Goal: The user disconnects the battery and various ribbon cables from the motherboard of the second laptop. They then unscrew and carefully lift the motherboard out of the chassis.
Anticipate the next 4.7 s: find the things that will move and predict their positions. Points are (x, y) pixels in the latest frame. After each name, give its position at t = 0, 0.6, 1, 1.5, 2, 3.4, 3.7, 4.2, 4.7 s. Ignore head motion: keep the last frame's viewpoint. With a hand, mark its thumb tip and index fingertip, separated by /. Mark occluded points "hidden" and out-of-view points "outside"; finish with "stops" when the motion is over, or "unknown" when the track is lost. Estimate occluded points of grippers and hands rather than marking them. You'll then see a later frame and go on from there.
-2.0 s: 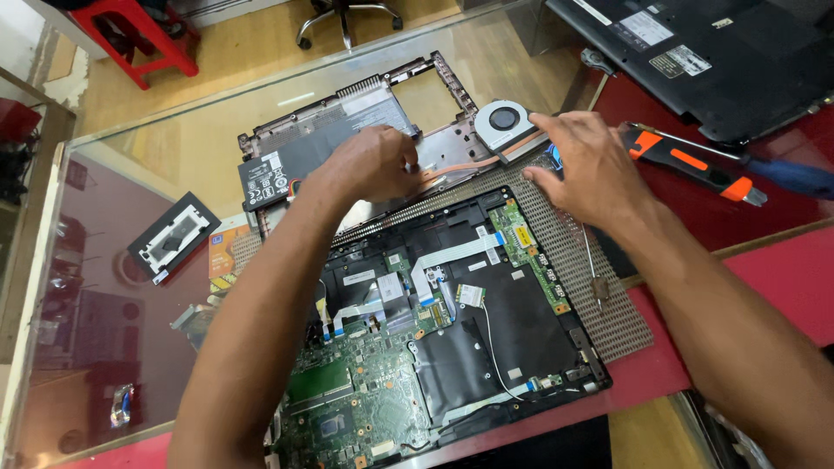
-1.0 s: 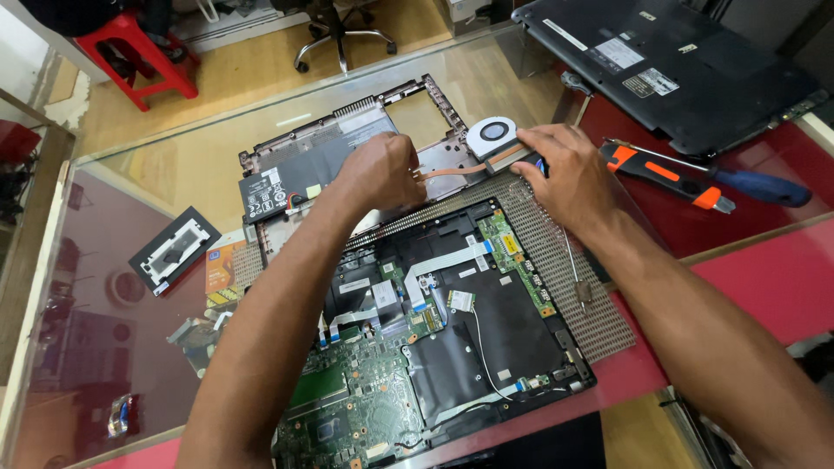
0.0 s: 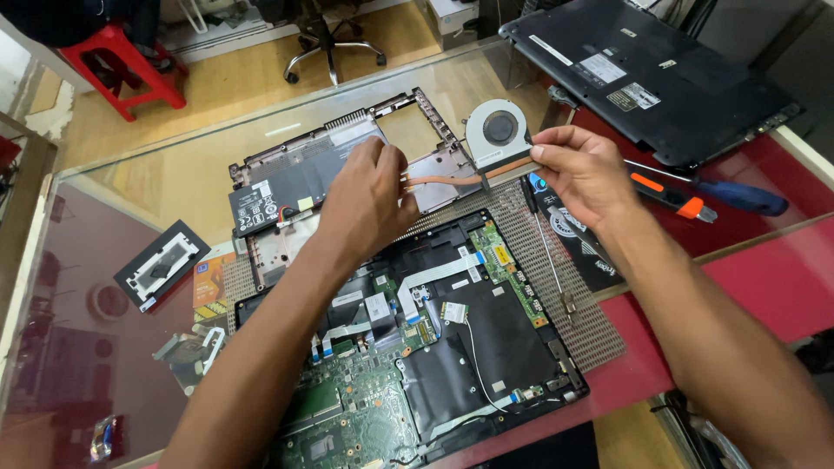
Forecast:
cooling fan with copper heat pipe: (498, 147) (475, 210) (471, 244) (447, 294) (390, 353) (409, 404) (411, 406) (407, 387) (400, 227)
left hand: (403, 201)/(399, 174) (357, 263)/(353, 248) (353, 301)/(348, 281) (330, 371)/(314, 336) (284, 413)/(272, 388) outside/(294, 464) outside/(305, 448) (305, 462)/(301, 426) (305, 275)/(308, 270)
right hand: (532, 151)/(539, 135) (527, 211)/(521, 166) (525, 250)/(494, 185) (494, 267)/(456, 215) (431, 325)/(398, 277) (472, 404)/(437, 326) (468, 405)/(436, 332) (450, 362)/(429, 314) (426, 201)/(413, 183)

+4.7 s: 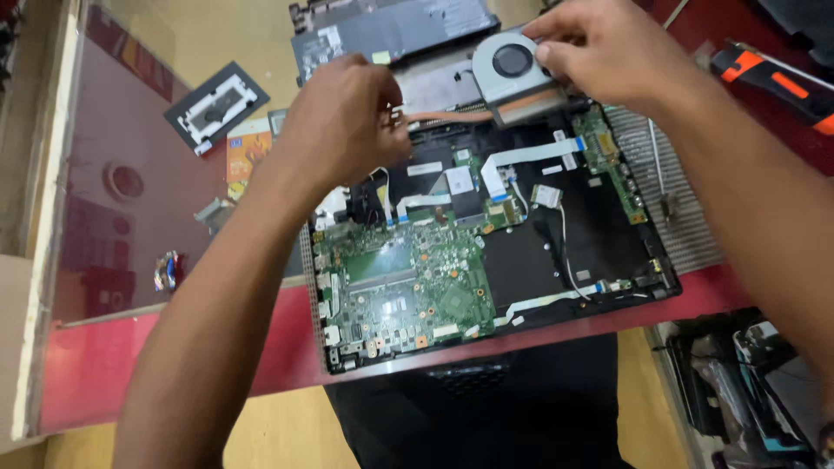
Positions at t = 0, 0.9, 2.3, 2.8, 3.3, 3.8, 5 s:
cooling fan with copper heat pipe: (511, 82) (520, 55) stops
wide white ribbon cable with blue ends: (508, 156) (508, 156) (492, 174) (500, 154) (521, 127) (519, 133) (517, 137)
left hand: (391, 126)/(393, 123) (439, 96)/(429, 88) (470, 189)/(480, 165) (487, 188)/(499, 154) (493, 207)/(503, 164) (498, 219)/(507, 173) (487, 203)/(493, 167)
right hand: (542, 57)/(525, 38) (552, 40)/(541, 27) (499, 175)/(479, 166) (504, 149)/(492, 139) (558, 219)/(551, 183) (550, 216)/(560, 195) (560, 218)/(562, 196)

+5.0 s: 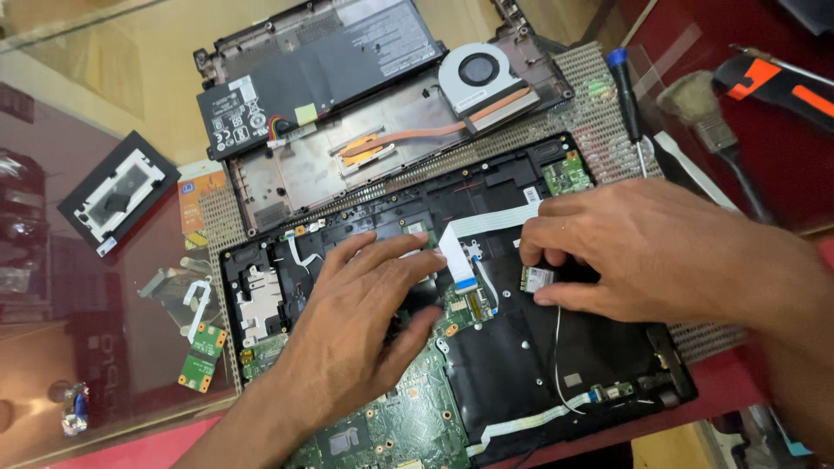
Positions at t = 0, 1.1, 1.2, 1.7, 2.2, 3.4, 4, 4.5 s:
Wi-Fi card with white antenna wire: (536, 279) (514, 287) (515, 293) (522, 285) (508, 292) (511, 293) (523, 281) (523, 283)
wide white ribbon cable with blue ends: (468, 225) (470, 221) (471, 222) (478, 217) (473, 215) (477, 214) stops
left hand: (439, 313)/(441, 269) (441, 336)/(462, 265) (436, 331)/(460, 268) (455, 350)/(466, 261) (450, 342)/(458, 250) (434, 333)/(460, 251) (433, 331)/(451, 245) (428, 332)/(451, 244)
right hand: (538, 301)/(538, 267) (527, 309)/(500, 282) (530, 312)/(502, 287) (523, 304)/(488, 265) (528, 315)/(510, 286) (510, 306)/(496, 298) (515, 294)/(505, 289) (528, 213)/(521, 203)

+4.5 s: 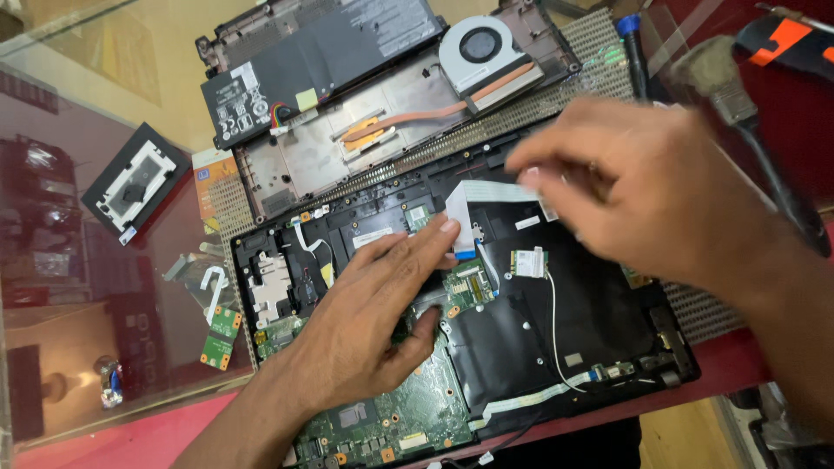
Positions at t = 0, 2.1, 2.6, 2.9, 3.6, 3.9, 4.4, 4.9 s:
wide white ribbon cable with blue ends: (477, 190) (465, 216) (449, 231) (448, 236) (453, 228) (450, 226) (459, 197) (463, 199)
left hand: (429, 313)/(447, 228) (215, 342)/(189, 337) (299, 279)/(280, 248) (401, 260)/(399, 240) (372, 256)/(386, 236) (376, 252)/(395, 240) (398, 278)/(423, 250) (402, 285)/(445, 250)

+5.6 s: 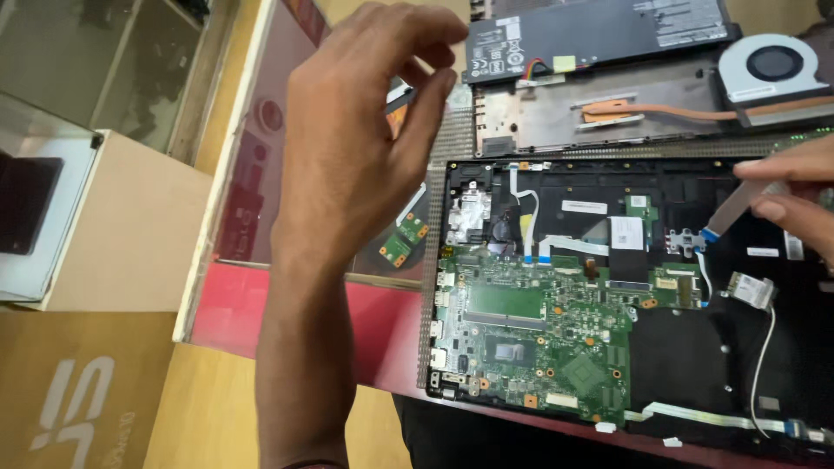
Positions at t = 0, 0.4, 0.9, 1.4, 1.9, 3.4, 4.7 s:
wide white ribbon cable with blue ends: (747, 193) (712, 217) (697, 222) (684, 225) (707, 211) (681, 229) (686, 222)
left hand: (449, 74)/(475, 39) (591, 205)/(616, 191) (633, 259)/(680, 245) (632, 261)/(686, 252) (625, 256)/(686, 244) (621, 267)/(682, 251) (619, 260)/(685, 244)
right hand: (758, 201)/(739, 172) (733, 216)/(718, 190) (711, 225)/(689, 200) (702, 223)/(678, 200) (696, 283)/(704, 259) (686, 245)/(690, 205) (689, 247)/(685, 218)

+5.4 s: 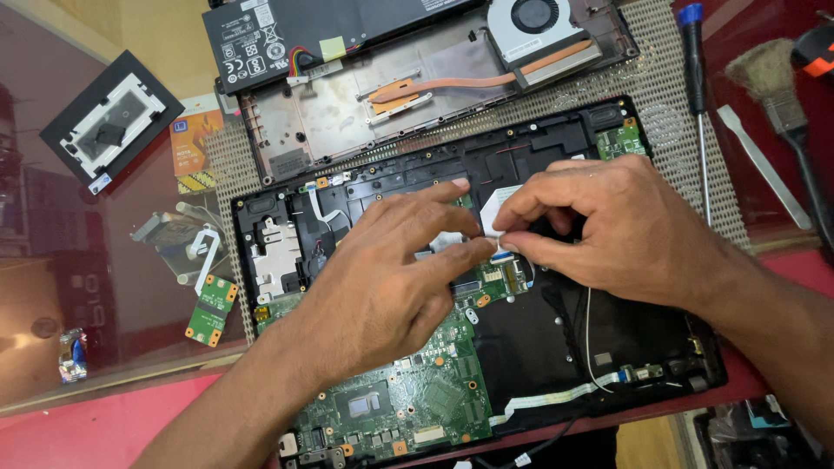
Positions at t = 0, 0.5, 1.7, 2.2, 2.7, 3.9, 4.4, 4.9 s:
Wi-Fi card with white antenna wire: (566, 256) (566, 256) (566, 256) (553, 252) (556, 239) (584, 258) stops
wide white ribbon cable with blue ends: (496, 203) (497, 204) (520, 194) (524, 204) stops
small green circuit board with ribbon cable: (211, 310) (211, 310) (211, 310) (211, 310) (211, 310) (134, 276) (513, 195) (563, 206)
left hand: (437, 272)/(490, 247) (460, 283)/(498, 261) (472, 274)/(496, 251) (454, 264)/(478, 258) (374, 217)/(381, 197) (176, 311)/(140, 311) (511, 244)/(522, 170) (527, 232)/(574, 157)
right hand: (500, 241)/(500, 232) (507, 240)/(499, 231) (604, 198)/(608, 174) (560, 273)/(568, 244) (576, 256)/(568, 228) (648, 112)/(666, 107) (643, 137)/(629, 108) (589, 211)/(590, 178)

